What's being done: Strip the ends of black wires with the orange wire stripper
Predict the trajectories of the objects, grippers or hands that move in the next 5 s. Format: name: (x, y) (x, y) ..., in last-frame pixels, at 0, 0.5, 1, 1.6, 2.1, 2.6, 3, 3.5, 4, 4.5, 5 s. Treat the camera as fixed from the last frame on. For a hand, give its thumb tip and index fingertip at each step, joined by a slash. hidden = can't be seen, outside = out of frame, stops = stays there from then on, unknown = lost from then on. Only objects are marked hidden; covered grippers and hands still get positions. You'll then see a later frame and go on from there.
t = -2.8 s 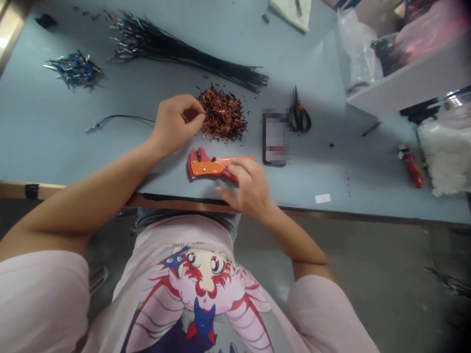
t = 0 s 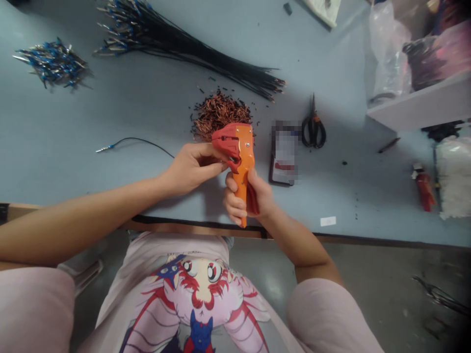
orange and red wire stripper: (241, 167) (250, 152) (245, 162) (248, 156) (247, 162) (246, 165) (246, 167) stops
black wire with blue connector: (159, 147) (151, 149) (148, 151) (145, 152) (135, 143) (138, 137) (140, 138) (142, 134) (146, 136) (146, 135) (140, 133)
left hand: (229, 165)/(231, 166) (218, 154)/(219, 154) (220, 150)/(216, 151) (219, 148)/(215, 150) (211, 138)/(211, 141) (213, 140)/(216, 143) (212, 144)/(213, 150) (211, 146)/(214, 150) (211, 148)/(212, 153) (210, 146)/(212, 152) (210, 143)/(214, 148)
right hand: (244, 163)/(234, 190) (265, 147)/(235, 166) (260, 152)/(233, 166) (244, 171)/(235, 163) (240, 184)/(232, 168) (241, 184)/(230, 172) (241, 182)/(230, 178) (241, 182)/(231, 182) (240, 183)/(237, 189) (246, 187)/(233, 182) (245, 189)/(230, 185)

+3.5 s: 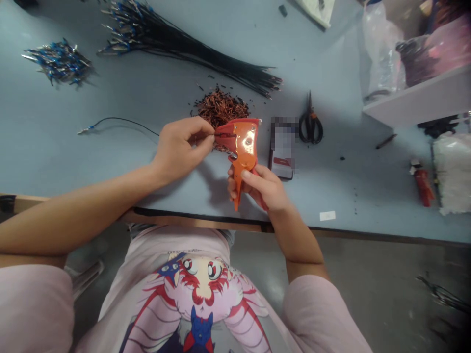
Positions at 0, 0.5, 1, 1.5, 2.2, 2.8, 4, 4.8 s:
orange and red wire stripper: (245, 158) (247, 159) (249, 156) (248, 158) (248, 158) (249, 157) (250, 150) (228, 174)
black wire with blue connector: (145, 126) (149, 129) (149, 126) (143, 125) (151, 119) (152, 119) (122, 118) (164, 141)
left hand: (211, 139)/(213, 143) (211, 141)/(212, 146) (210, 138)/(212, 144) (210, 135)/(214, 140) (210, 137)/(216, 140) (210, 136)/(214, 140) (202, 115)/(200, 120) (232, 165)/(226, 169)
right hand: (240, 171)/(231, 174) (239, 173)/(237, 181) (245, 177)/(232, 174) (244, 178)/(230, 176) (246, 173)/(230, 176) (243, 173)/(234, 179) (241, 173)/(240, 166) (240, 168)/(238, 169)

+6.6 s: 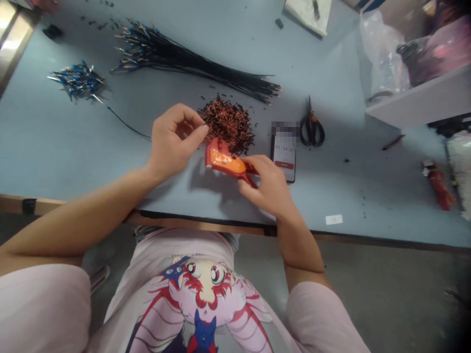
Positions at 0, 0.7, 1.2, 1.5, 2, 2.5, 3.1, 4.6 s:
orange and red wire stripper: (233, 165) (249, 155) (251, 155) (240, 162) (236, 164) (239, 165) (238, 161) (243, 161)
black wire with blue connector: (145, 136) (153, 137) (167, 145) (171, 156) (170, 157) (169, 157) (166, 158) (144, 163)
left hand: (210, 126)/(200, 129) (218, 137)/(211, 141) (226, 153)/(223, 155) (231, 164)/(230, 163) (227, 166)/(236, 163) (228, 169)/(235, 168) (225, 163)/(232, 162) (212, 135)/(210, 138)
right hand: (242, 180)/(238, 163) (245, 174)/(234, 165) (250, 179)/(234, 168) (253, 181)/(230, 175) (256, 179)/(229, 180) (251, 176)/(235, 185) (253, 163)/(234, 180) (235, 184)/(234, 169)

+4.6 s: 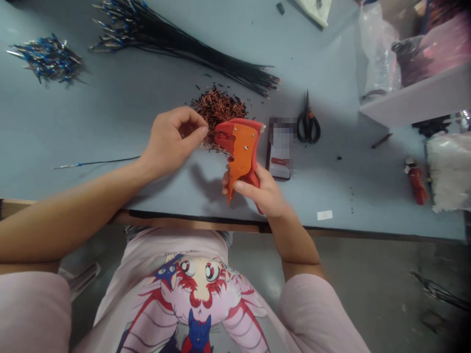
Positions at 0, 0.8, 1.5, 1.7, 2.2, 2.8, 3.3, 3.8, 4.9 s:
orange and red wire stripper: (242, 160) (242, 159) (242, 160) (243, 158) (247, 156) (246, 159) (245, 159) (241, 159) (254, 150)
black wire with blue connector: (131, 159) (135, 157) (138, 153) (138, 154) (142, 157) (145, 159) (146, 154) (144, 148) (136, 144)
left hand: (208, 129)/(206, 133) (209, 137)/(210, 140) (207, 142)/(207, 147) (206, 141)/(207, 144) (208, 135)/(208, 141) (211, 142)/(209, 146) (207, 143)/(205, 149) (206, 135)/(207, 141) (202, 128)/(202, 134)
right hand: (232, 182)/(230, 166) (234, 173)/(230, 171) (230, 173)/(238, 187) (233, 172)/(237, 185) (241, 173)/(232, 172) (239, 173)/(231, 178) (238, 168)/(239, 184) (247, 175)/(226, 175) (267, 156)/(234, 161)

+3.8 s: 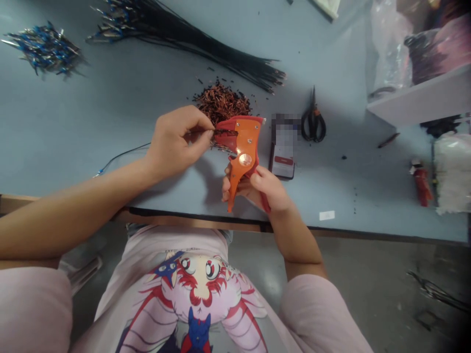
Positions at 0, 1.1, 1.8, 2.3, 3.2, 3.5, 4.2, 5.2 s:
orange and red wire stripper: (245, 158) (259, 148) (218, 182) (221, 183) (221, 183) (221, 183) (218, 185) (244, 160)
black wire with blue connector: (144, 145) (136, 140) (152, 138) (161, 143) (161, 147) (123, 149) (125, 152) hidden
left hand: (208, 132)/(209, 138) (205, 125)/(204, 131) (219, 150)/(217, 154) (218, 165)/(218, 168) (225, 166)/(222, 169) (205, 131)/(203, 137) (201, 108)/(195, 111) (232, 159)/(226, 156)
right hand: (251, 175)/(229, 173) (272, 155)/(237, 159) (219, 183)/(228, 171) (243, 162)/(236, 168) (236, 164)/(229, 170) (262, 148)/(254, 150) (220, 204)/(225, 172) (257, 169)/(231, 176)

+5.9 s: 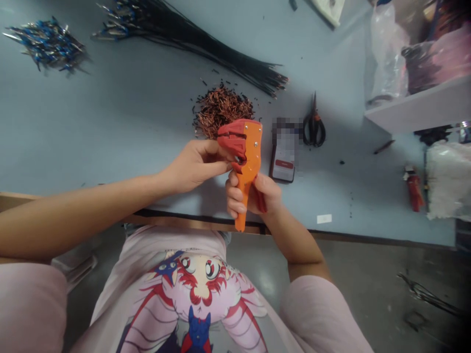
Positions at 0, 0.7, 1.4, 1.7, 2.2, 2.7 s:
orange and red wire stripper: (248, 167) (249, 161) (289, 145) (268, 151) (262, 154) (269, 155)
black wire with blue connector: hidden (102, 182) (133, 157) (140, 155) (148, 151) (139, 152)
left hand: (240, 166)/(237, 165) (232, 159)/(234, 157) (207, 155)/(207, 156) (212, 145)/(214, 148) (216, 144)/(218, 145) (218, 127)/(212, 128)
right hand: (258, 177)/(235, 184) (249, 157)/(238, 178) (277, 156)/(270, 151) (260, 161)/(256, 155) (249, 177)/(241, 156) (256, 170)/(247, 161)

